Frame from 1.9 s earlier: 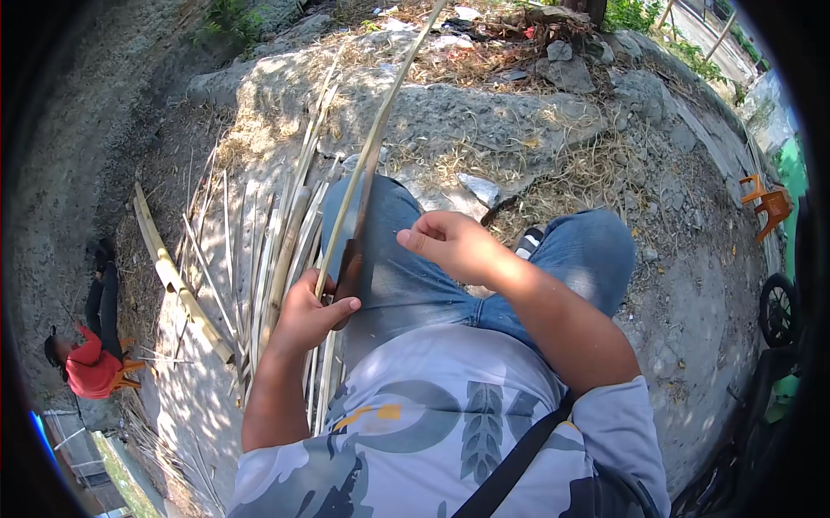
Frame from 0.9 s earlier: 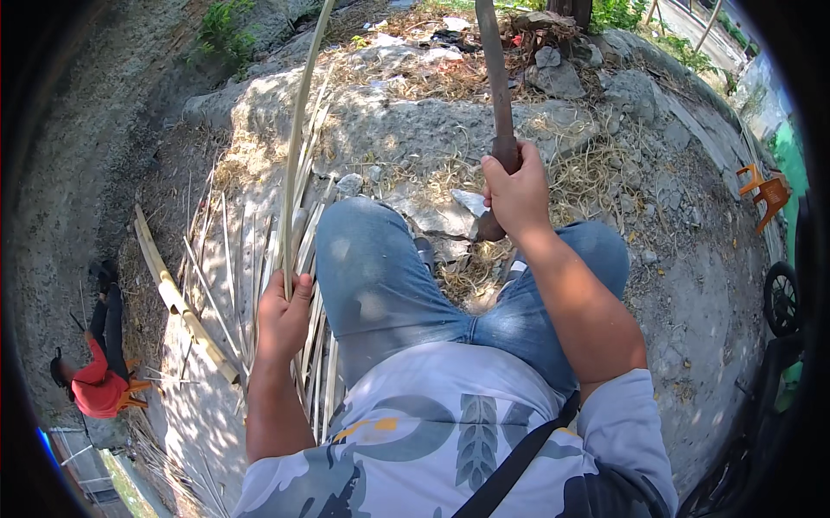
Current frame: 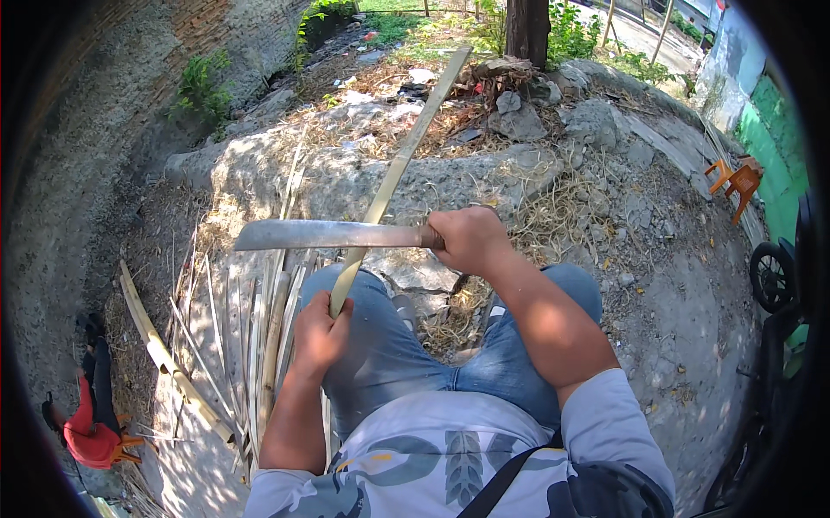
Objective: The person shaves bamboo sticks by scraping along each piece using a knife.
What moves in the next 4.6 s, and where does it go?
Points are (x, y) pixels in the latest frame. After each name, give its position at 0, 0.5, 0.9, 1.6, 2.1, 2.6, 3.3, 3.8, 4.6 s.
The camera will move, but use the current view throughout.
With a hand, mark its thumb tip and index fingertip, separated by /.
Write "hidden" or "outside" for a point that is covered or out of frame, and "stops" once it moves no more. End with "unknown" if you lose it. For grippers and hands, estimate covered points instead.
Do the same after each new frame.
machete with wooden handle: (370, 236) (373, 229) (457, 109) (454, 123) (488, 109) (495, 91) (379, 232) (377, 215) (376, 228)
long flat bamboo strip: (392, 177) (406, 185) (352, 180) (391, 242) (386, 249) (372, 186) (394, 191) (392, 196) (382, 209)
left hand: (349, 300)/(337, 304) (349, 302)/(338, 307) (322, 332)/(320, 336) (329, 379)/(323, 376) (314, 407)/(303, 407) (328, 354)/(335, 361) (362, 333)/(346, 322) (362, 336)/(347, 326) (372, 361)/(353, 350)
right hand: (439, 241)/(444, 226) (445, 232)/(448, 222) (486, 183)/(496, 176) (489, 190)/(499, 184) (513, 176)/(523, 173) (505, 176)/(513, 173) (448, 231)/(452, 221) (443, 234)/(444, 225) (446, 233)/(447, 225)

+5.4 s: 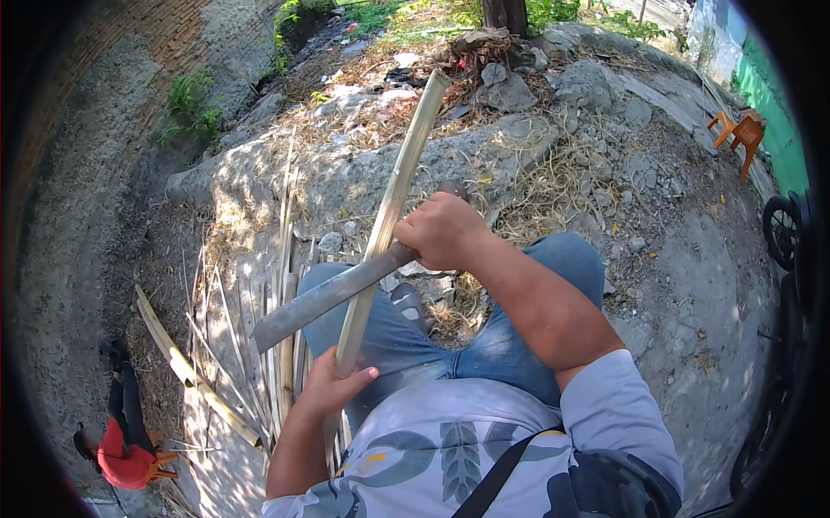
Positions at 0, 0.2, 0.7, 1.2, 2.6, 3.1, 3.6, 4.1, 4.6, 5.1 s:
machete with wooden handle: (359, 278) (380, 192) (362, 268) (356, 256) (360, 255) (368, 196) (386, 174) (398, 154) (366, 246) (513, 93)
long flat bamboo strip: (384, 223) (386, 231) (373, 222) (368, 226) (372, 231) (365, 230) (363, 241) (370, 247) (368, 248) (307, 222)
left hand: (375, 371)/(359, 359) (356, 388)/(342, 374) (351, 371)/(345, 370) (344, 369)/(343, 372) (337, 375)/(339, 378) (328, 378)/(328, 383) (322, 387)/(321, 385) (322, 392)/(320, 395) (327, 391)/(324, 394) (304, 389)/(304, 393)
right hand: (418, 247)/(416, 237) (453, 200)/(453, 187) (422, 233)/(420, 226) (426, 233)/(421, 223) (421, 229)/(418, 220) (448, 201)/(447, 191) (459, 196)/(458, 185) (467, 185)/(470, 177) (433, 216)/(430, 209) (492, 154)/(496, 161)

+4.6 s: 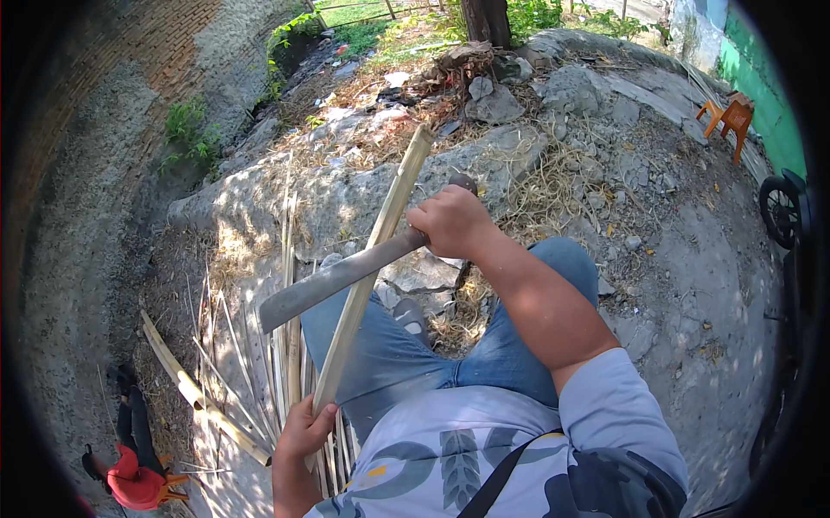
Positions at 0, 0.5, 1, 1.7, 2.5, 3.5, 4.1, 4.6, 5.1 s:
machete with wooden handle: (366, 263) (499, 106) (355, 252) (348, 264) (353, 264) (343, 276) (345, 262) (362, 209) (374, 195)
long flat bamboo strip: (368, 265) (309, 243) (345, 227) (352, 248) (359, 255) (359, 253) (359, 255) (360, 263) (367, 271)
left hand: (334, 405)/(331, 408) (311, 403)/(312, 407) (351, 338)/(355, 346) (356, 359)/(358, 366) (359, 372)/(360, 375) (364, 363)/(361, 362) (363, 374)/(359, 378) (360, 384)/(358, 385) (354, 389)/(352, 392)
right hand: (428, 231)/(425, 225) (482, 167)/(487, 174) (422, 226)/(422, 216) (412, 241)/(408, 232) (419, 239)/(416, 229) (403, 256)/(403, 248) (411, 248)/(410, 240) (434, 222)/(431, 210) (443, 209)/(443, 201)

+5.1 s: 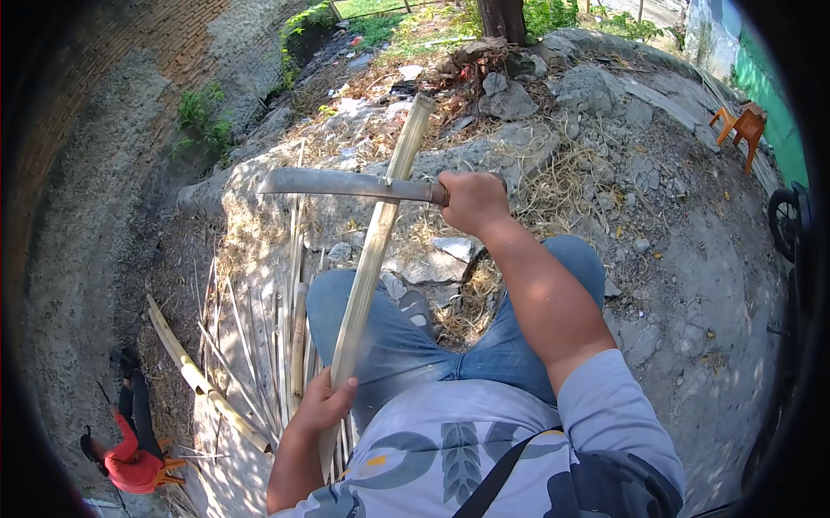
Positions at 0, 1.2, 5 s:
machete with wooden handle: (380, 188) (469, 121) (467, 115)
long flat bamboo strip: (371, 263) (398, 272) (405, 246)
left hand: (355, 380)/(353, 384) (363, 383)/(354, 370) (197, 352)/(260, 212)
right hand: (448, 203)/(448, 195) (443, 166)/(451, 173) (443, 171)/(450, 177)

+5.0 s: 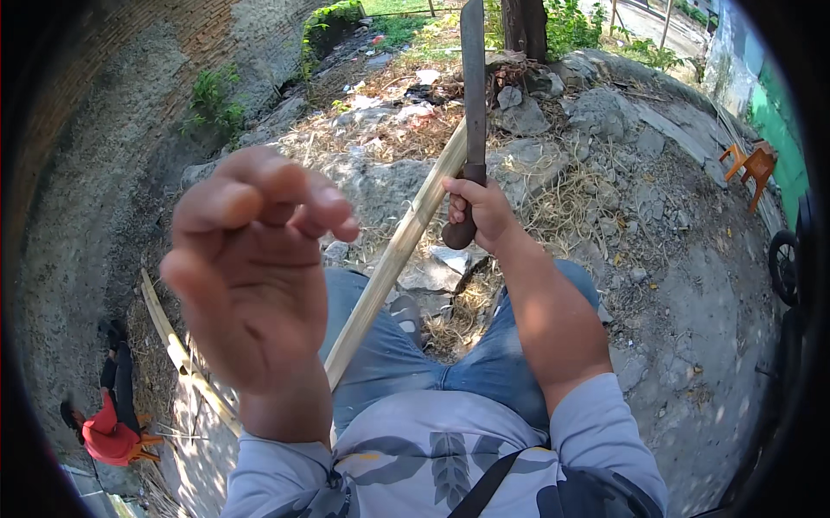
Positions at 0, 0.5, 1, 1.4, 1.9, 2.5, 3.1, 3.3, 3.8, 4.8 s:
machete with wooden handle: (475, 127) (464, 130) (463, 132) (472, 119) (456, 97) (363, 256) (369, 216) (395, 169) (371, 235) (374, 229)
long flat bamboo strip: (398, 253) (386, 267) (379, 271) (384, 261) (382, 232) (370, 224) (363, 234) (367, 236) (367, 226) (370, 238)
right hand: (445, 181)/(451, 188) (435, 189)/(442, 189) (433, 185)/(439, 188) (435, 175)/(439, 177) (437, 156)/(447, 164) (423, 241)/(421, 232) (435, 225)/(435, 217) (457, 205)/(462, 195) (439, 229)/(438, 219) (436, 233)/(433, 224)

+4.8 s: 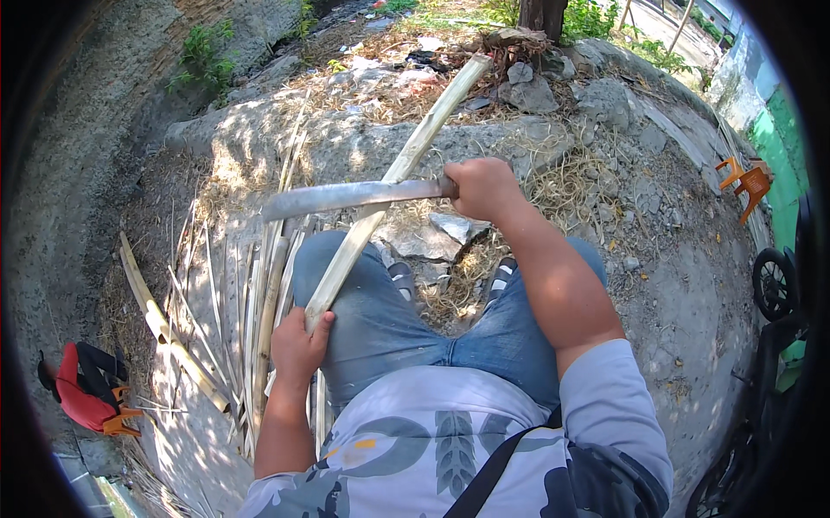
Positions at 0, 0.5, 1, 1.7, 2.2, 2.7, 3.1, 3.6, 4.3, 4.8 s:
machete with wooden handle: (386, 192) (367, 250) (382, 202) (382, 208) (408, 153) (412, 144) (405, 146) (446, 100) (411, 156) (415, 153)
right hand: (452, 202)/(450, 193) (432, 221)/(432, 216) (450, 207)/(452, 198) (452, 206)/(453, 197) (471, 184)/(475, 175) (476, 174)/(478, 166) (459, 186)/(468, 174) (452, 171)/(466, 174) (483, 187)/(481, 176) (475, 188)/(474, 179)

